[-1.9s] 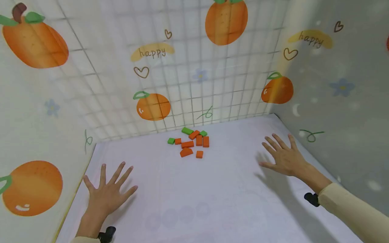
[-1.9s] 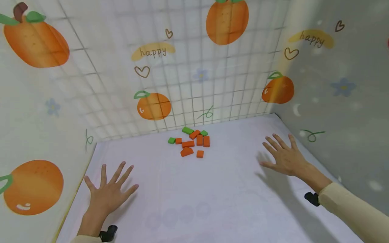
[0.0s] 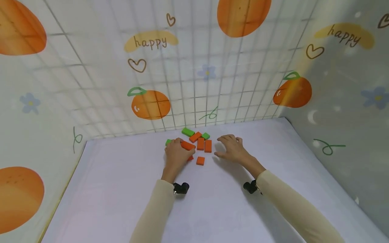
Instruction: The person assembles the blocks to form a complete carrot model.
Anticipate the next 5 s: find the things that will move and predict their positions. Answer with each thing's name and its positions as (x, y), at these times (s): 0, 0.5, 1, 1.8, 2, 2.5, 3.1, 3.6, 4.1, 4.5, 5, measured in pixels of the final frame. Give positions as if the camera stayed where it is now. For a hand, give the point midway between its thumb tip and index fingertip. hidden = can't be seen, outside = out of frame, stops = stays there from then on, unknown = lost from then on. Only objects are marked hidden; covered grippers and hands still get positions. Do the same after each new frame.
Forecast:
orange rectangular block: (188, 146) (187, 172) (182, 180) stops
orange rectangular block: (208, 146) (208, 146) (208, 146) (208, 146) (208, 147) (206, 157) (193, 175) (190, 178) stops
left hand: (187, 146) (186, 172) (182, 179) (180, 181) stops
right hand: (214, 146) (213, 148) (212, 148) (208, 146) (208, 147) (206, 157) (193, 176) (191, 178) (191, 175) (198, 150) (198, 144)

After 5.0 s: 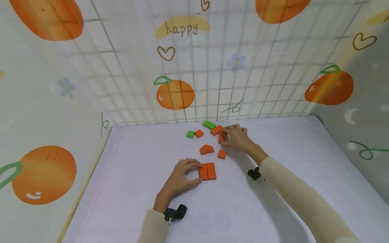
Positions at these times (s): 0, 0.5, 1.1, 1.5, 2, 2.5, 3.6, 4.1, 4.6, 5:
orange rectangular block: (222, 137) (225, 139) (225, 150) (223, 161) (220, 169) stops
small orange square block: (222, 155) (222, 155) (222, 155) (222, 155) (222, 155) (222, 155) (221, 154) (222, 156) (216, 172) (211, 182)
right hand: (220, 137) (223, 138) (223, 151) (221, 162) (218, 170) (217, 171) (222, 155) (223, 157) (217, 172) (211, 182)

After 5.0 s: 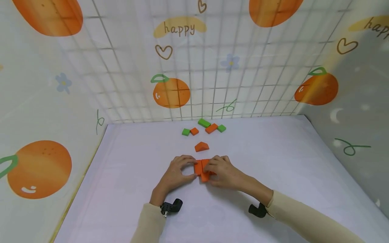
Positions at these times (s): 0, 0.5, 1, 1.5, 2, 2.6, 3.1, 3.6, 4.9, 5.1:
small orange square block: (194, 131) (194, 131) (194, 131) (194, 131) (194, 131) (195, 129) (200, 132) (211, 146) (212, 178) (212, 178)
right hand: (206, 177) (205, 179) (206, 167) (205, 144) (198, 131) (195, 131) (201, 133) (213, 148) (213, 178) (214, 177)

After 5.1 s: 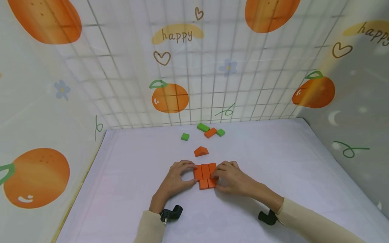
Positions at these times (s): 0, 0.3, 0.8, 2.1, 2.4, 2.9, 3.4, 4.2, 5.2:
orange rectangular block: (210, 133) (210, 133) (210, 133) (210, 132) (212, 135) (214, 168) (211, 192) stops
right hand: (214, 182) (216, 164) (215, 138) (213, 134) (216, 137) (218, 168) (215, 191) (214, 190) (200, 148)

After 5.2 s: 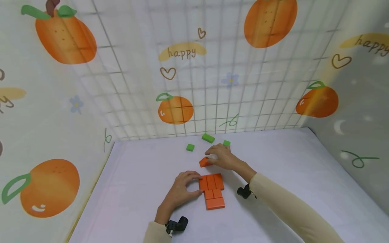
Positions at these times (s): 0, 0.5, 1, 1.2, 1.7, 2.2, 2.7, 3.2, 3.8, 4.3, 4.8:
orange triangular block: (205, 162) (207, 165) (209, 164) (211, 165) (219, 183) (218, 208) (217, 211) stops
right hand: (205, 158) (207, 166) (208, 165) (211, 167) (218, 185) (218, 209) (215, 212) (218, 194) (219, 156) (212, 139) (210, 140)

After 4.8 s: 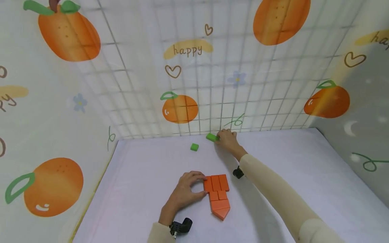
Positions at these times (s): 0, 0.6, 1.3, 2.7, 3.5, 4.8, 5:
green rectangular block: (212, 138) (210, 153) (213, 171) stops
small green square block: (194, 146) (194, 146) (194, 146) (194, 146) (203, 163) (205, 167) (205, 167)
right hand: (215, 140) (214, 154) (218, 170) (195, 147) (203, 162) (232, 144) (231, 145)

